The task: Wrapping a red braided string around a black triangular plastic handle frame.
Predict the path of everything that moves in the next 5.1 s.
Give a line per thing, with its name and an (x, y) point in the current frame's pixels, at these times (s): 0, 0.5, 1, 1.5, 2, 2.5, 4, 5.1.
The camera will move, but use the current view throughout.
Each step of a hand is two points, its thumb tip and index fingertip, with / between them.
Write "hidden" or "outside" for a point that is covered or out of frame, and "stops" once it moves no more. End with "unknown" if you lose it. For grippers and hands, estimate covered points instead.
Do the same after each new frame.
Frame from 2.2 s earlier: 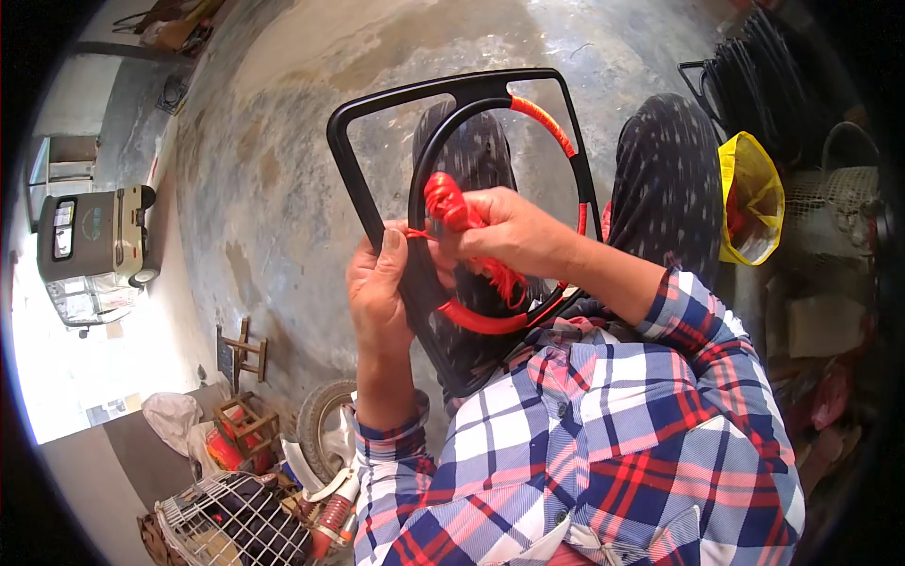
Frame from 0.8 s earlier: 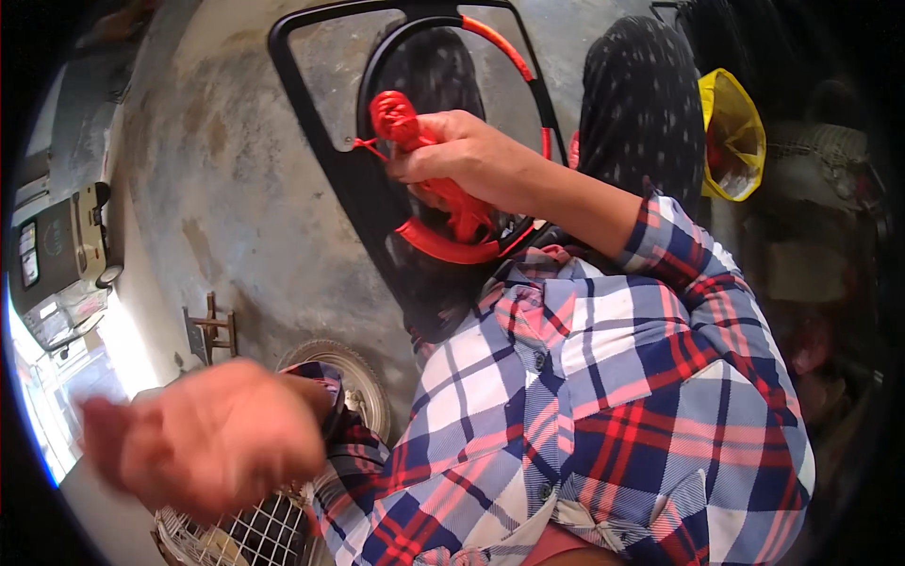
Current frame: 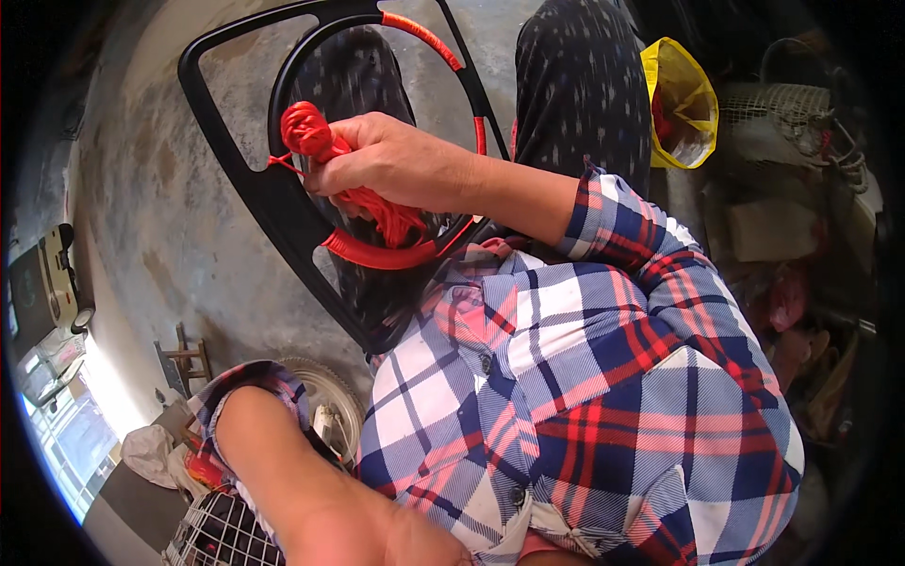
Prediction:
black plastic frame with inner ring: (353, 141) (349, 153) (340, 182) (346, 178) (347, 156) (356, 152) (346, 149) (339, 147)
left hand: outside outside (457, 469)/(485, 555) (169, 316)/(150, 272) (162, 310)/(146, 260) unknown
right hand: (314, 193)/(325, 194) (312, 190)/(309, 190) (317, 182)/(318, 186) (325, 173)/(328, 179) (325, 180)/(329, 182) (328, 176)/(335, 176) (323, 192)/(332, 196) (307, 151)/(297, 129)

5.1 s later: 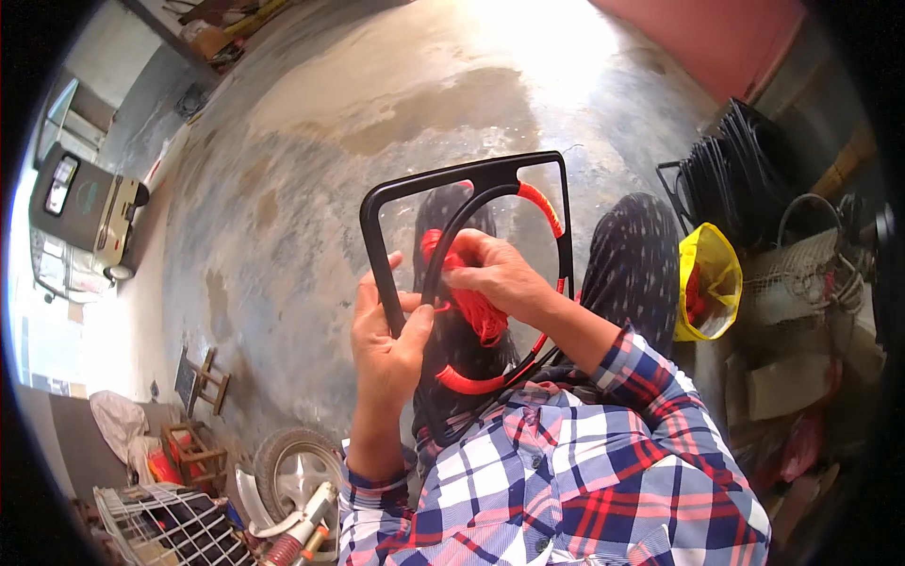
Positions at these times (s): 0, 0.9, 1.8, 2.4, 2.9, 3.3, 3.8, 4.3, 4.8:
black plastic frame with inner ring: (474, 280) (469, 275) (444, 287) (438, 294) (461, 279) (462, 281) (478, 281) (474, 282) (471, 285)
bundle of red string: (464, 286) (390, 269) (566, 245) (549, 269) (463, 309) (467, 283) (470, 276) (421, 271) (470, 236)
left hand: (423, 310)/(428, 300) (399, 313)/(381, 280) (397, 310)/(394, 306) (385, 302)/(393, 310) (406, 300)/(415, 309) (402, 298)/(414, 304) (430, 310)/(433, 311) (435, 301)/(433, 280) (433, 303)/(433, 293)
right hand: (447, 273)/(441, 254) (447, 266)/(448, 243) (612, 202)/(546, 219) (540, 276)/(540, 262) (449, 310)/(440, 305) (450, 301)/(460, 296) (453, 274)/(449, 261) (466, 262)/(453, 240) (503, 238)/(491, 207)

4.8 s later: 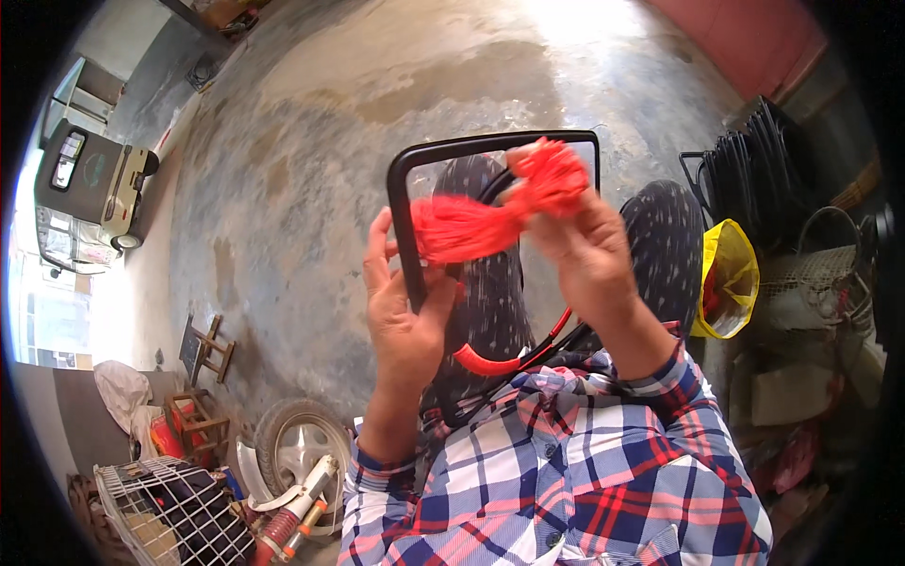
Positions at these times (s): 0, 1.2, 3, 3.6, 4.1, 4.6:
black plastic frame with inner ring: (495, 262) (496, 261) (475, 263) (480, 260) (499, 256) (501, 261)
bundle of red string: (502, 209) (494, 227) (484, 266) (489, 273) (488, 231) (451, 213)
left hand: (453, 279)/(454, 268) (440, 277)/(447, 277) (408, 271)/(419, 276) (417, 270)/(430, 279) (449, 286)/(449, 287) (455, 276)/(448, 256)
right hand: (538, 215)/(526, 180) (490, 239)/(503, 227) (488, 282)/(495, 285) (489, 293)/(510, 288) (483, 220)/(471, 212) (507, 219)/(499, 200)

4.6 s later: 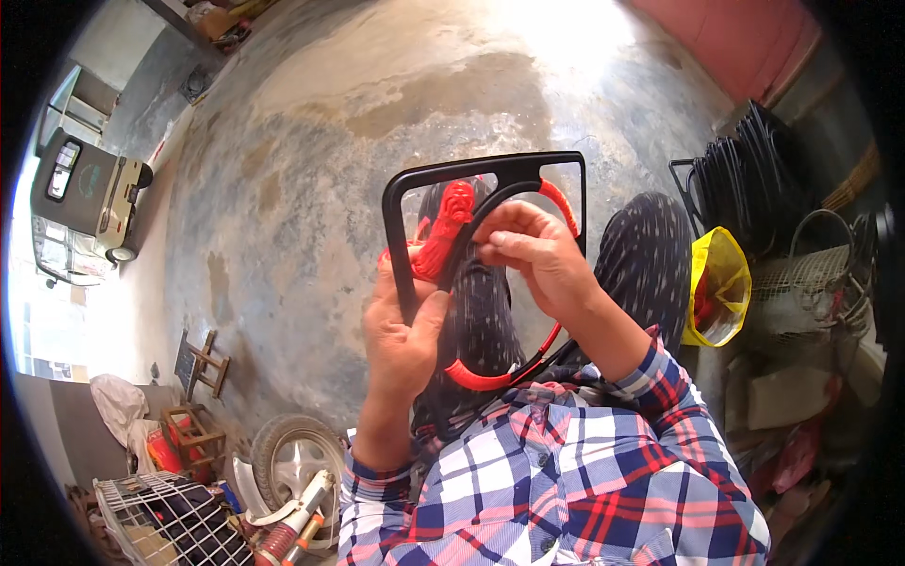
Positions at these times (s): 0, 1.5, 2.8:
black plastic frame with inner ring: (488, 280) (466, 282) (483, 282)
bundle of red string: (438, 233) (536, 299) (441, 240)
left hand: (444, 295)/(437, 276) (412, 281)/(418, 279) (439, 285)/(428, 248)
right hand: (493, 238)/(486, 219) (535, 290)/(519, 282) (486, 255)/(486, 222)

